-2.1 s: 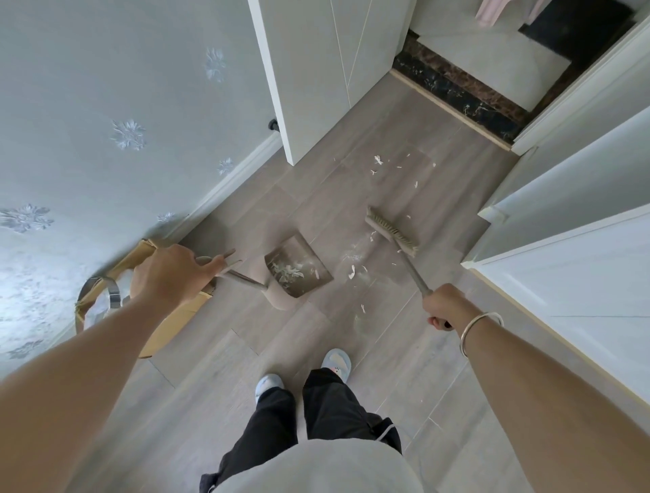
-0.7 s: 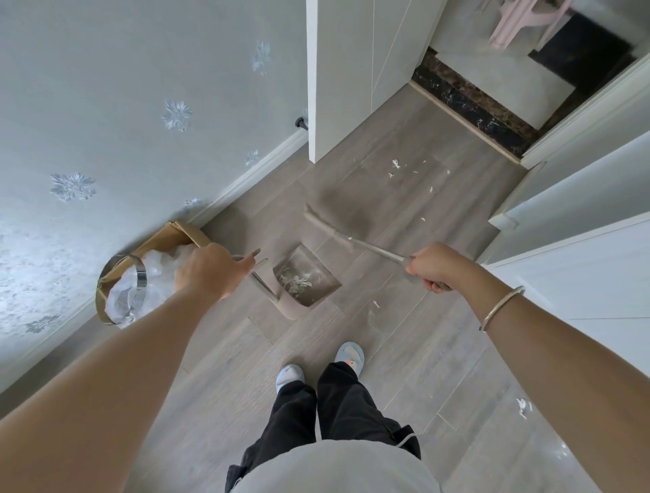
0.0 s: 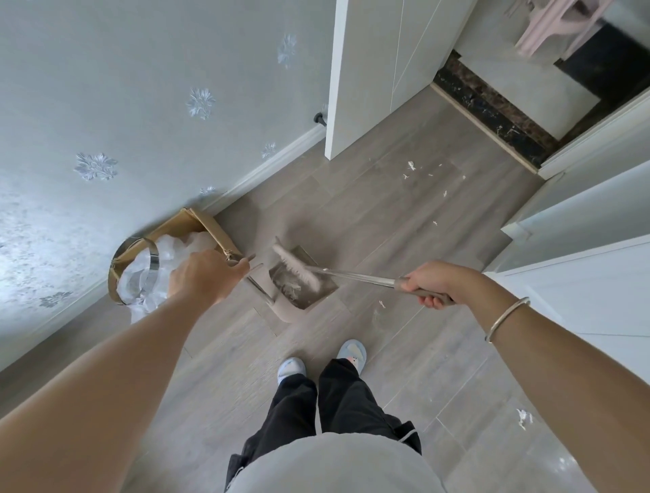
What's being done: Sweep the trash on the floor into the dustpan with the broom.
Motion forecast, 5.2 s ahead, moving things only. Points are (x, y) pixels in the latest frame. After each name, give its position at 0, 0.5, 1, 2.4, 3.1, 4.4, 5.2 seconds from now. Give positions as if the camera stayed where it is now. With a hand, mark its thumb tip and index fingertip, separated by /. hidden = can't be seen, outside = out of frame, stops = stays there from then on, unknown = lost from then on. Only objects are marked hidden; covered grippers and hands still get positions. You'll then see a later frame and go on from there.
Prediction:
beige long-handled dustpan: (299, 285) (278, 295) (264, 305) (256, 244) (342, 309) (396, 433) (348, 453)
beige broom: (325, 271) (361, 263) (296, 292) (279, 313) (442, 379) (426, 410) (408, 417)
left hand: (245, 258)/(221, 284) (218, 270)/(186, 301) (210, 279)/(179, 309) (197, 221)/(167, 261) (297, 276)/(270, 313) (350, 398)/(318, 434) (296, 427)/(265, 465)
right hand: (403, 285)/(405, 290) (403, 298)/(401, 301) (374, 300)/(377, 299) (328, 350)/(333, 362) (498, 448)/(514, 470) (528, 467)/(516, 450) (460, 474)/(452, 460)

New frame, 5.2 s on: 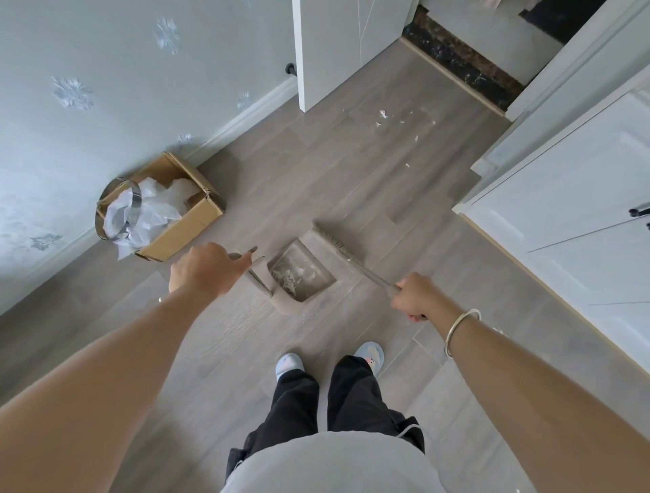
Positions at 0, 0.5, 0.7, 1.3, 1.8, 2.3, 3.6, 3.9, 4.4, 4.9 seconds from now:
beige long-handled dustpan: (298, 275) (283, 276) (267, 266) (240, 212) (271, 218) (358, 228) (377, 77) (369, 40) (403, 7) outside
beige broom: (355, 263) (335, 236) (369, 251) (296, 276) (322, 276) (457, 335) (467, 131) (478, 78) (503, 27) (461, 8)
left hand: (250, 251)/(223, 280) (226, 241)/(200, 275) (209, 231)/(186, 268) (175, 185)/(156, 224) (205, 182)/(186, 221) (321, 181)/(290, 215) (347, 15)/(316, 27) outside/(315, 4) outside outside
right hand: (398, 298)/(395, 297) (397, 271)/(396, 260) (416, 288)/(417, 288) (346, 326)/(346, 329) (365, 322)/(366, 337) (523, 399)/(537, 404) (497, 165)/(503, 176) (503, 106)/(502, 114) (527, 37)/(524, 51) (485, 25)/(489, 34)

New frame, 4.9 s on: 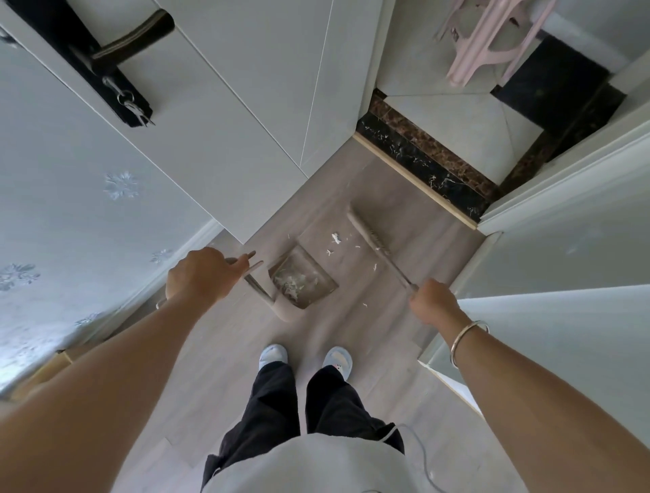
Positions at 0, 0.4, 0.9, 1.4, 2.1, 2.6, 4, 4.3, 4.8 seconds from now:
beige long-handled dustpan: (299, 282) (286, 283) (240, 291) (219, 293) (256, 286) (304, 304) (305, 368) (309, 464) outside
beige broom: (384, 253) (317, 265) (325, 240) (258, 271) (359, 252) (406, 303) (351, 382) outside outside
left hand: (241, 255)/(220, 282) (234, 253)/(210, 281) (170, 272)/(140, 307) (162, 275)/(138, 311) (215, 266)/(178, 288) (282, 277)/(245, 287) (294, 316)/(260, 323) (324, 406)/(282, 408) outside
right hand: (414, 295)/(423, 294) (404, 268)/(412, 273) (366, 259)/(384, 267) (320, 281)/(332, 284) (414, 276)/(430, 293) (443, 338)/(449, 357) (397, 458)/(403, 467) outside outside

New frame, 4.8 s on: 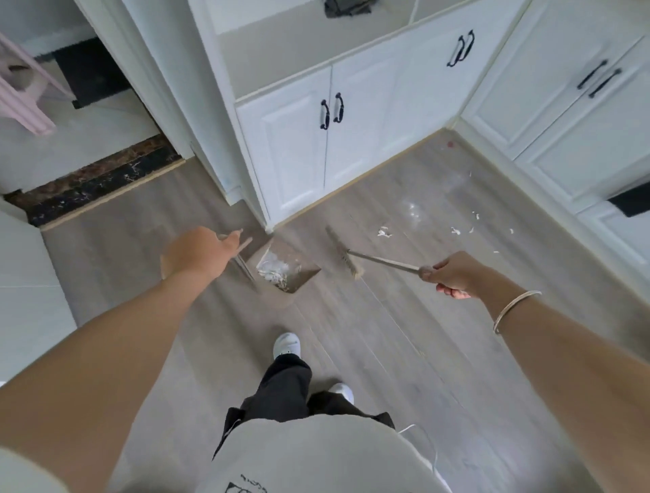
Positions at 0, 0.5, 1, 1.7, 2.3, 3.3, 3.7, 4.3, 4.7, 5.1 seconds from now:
beige long-handled dustpan: (281, 271) (319, 235) (341, 213) (420, 198) (462, 170) (451, 155) (420, 159) (416, 162) (403, 169) (401, 171)
beige broom: (366, 257) (371, 240) (392, 214) (487, 170) (521, 164) (488, 152) (474, 158) (435, 152) (443, 156) (415, 158)
left hand: (236, 230)/(215, 258) (278, 192)/(254, 210) (306, 180)/(289, 197) (388, 170)/(374, 186) (438, 145)/(423, 162) (426, 132)/(413, 146) (393, 135)/(381, 146) (383, 140)/(375, 147) (367, 151)/(358, 161) (365, 150)/(352, 162)
right hand: (421, 277)/(430, 285) (422, 258)/(433, 267) (448, 227)/(452, 230) (545, 184)/(560, 187) (556, 178)/(558, 191) (535, 153)/(540, 166) (507, 176)/(511, 189) (495, 156)/(499, 165) (487, 179)/(489, 184) (472, 159)/(478, 167)

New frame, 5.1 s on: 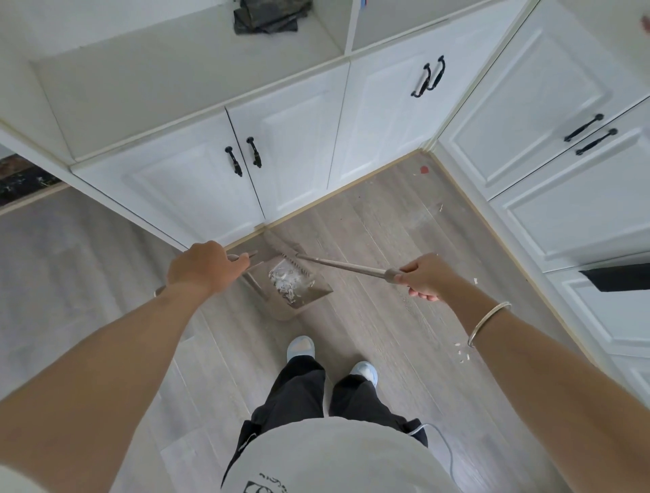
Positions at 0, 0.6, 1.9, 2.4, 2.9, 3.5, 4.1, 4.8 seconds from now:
beige long-handled dustpan: (291, 284) (281, 287) (444, 166) (468, 144) (460, 136) (450, 151) (478, 180) (532, 230)
beige broom: (317, 260) (329, 267) (491, 150) (502, 143) (512, 172) (503, 240) (504, 267) (584, 289)
left hand: (242, 254)/(220, 272) (224, 261)/(199, 284) (421, 135)/(391, 154) (438, 105)/(415, 120) (436, 95)/(410, 108) (442, 103)/(412, 110) (471, 124)/(436, 130) (523, 154)/(484, 158)
right hand: (388, 275)/(396, 284) (375, 291)/(382, 304) (522, 198)/(527, 195) (528, 182)/(532, 184) (542, 216)/(557, 215) (534, 298)/(550, 311) (519, 331)/(524, 344) (596, 350)/(597, 371)

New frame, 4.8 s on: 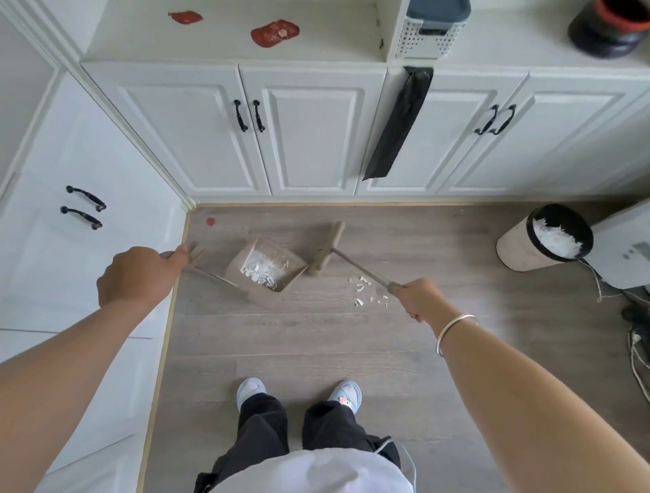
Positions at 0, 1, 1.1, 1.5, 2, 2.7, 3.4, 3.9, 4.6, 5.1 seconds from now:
beige long-handled dustpan: (265, 271) (302, 288) (298, 296) (305, 316) (332, 304) (331, 306) (299, 305) (336, 283) (476, 220) (510, 166)
beige broom: (344, 257) (392, 315) (389, 309) (420, 320) (411, 327) (387, 317) (337, 313) (401, 287) (559, 246) (573, 180)
left hand: (180, 245)/(158, 282) (267, 238)/(237, 253) (271, 243)/(240, 256) (295, 269)/(262, 279) (330, 260)/(300, 273) (323, 260)/(293, 273) (291, 262)/(260, 274) (323, 230)/(296, 243) (466, 174)/(440, 182) (505, 131)/(484, 140)
right hand: (394, 286)/(407, 307) (444, 372)/(467, 393) (451, 372)/(476, 398) (464, 375)/(471, 388) (424, 381)/(427, 384) (474, 399)/(466, 384) (385, 380)/(384, 375) (458, 353)/(457, 355) (596, 287)/(596, 295) (577, 219)/(580, 217)

